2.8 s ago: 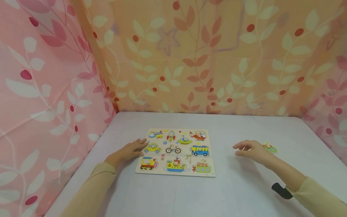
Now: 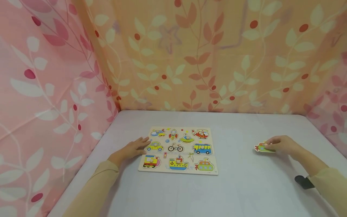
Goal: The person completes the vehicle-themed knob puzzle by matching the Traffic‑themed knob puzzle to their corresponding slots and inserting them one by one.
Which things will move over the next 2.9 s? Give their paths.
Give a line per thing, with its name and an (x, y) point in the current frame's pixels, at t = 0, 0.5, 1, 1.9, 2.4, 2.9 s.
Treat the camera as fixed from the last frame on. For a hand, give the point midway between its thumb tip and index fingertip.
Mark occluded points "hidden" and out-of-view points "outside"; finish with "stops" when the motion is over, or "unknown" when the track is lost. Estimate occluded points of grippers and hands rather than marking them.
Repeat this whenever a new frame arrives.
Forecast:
green submarine puzzle piece: hidden (257, 151) (249, 154) (232, 158) (225, 161) (216, 165)

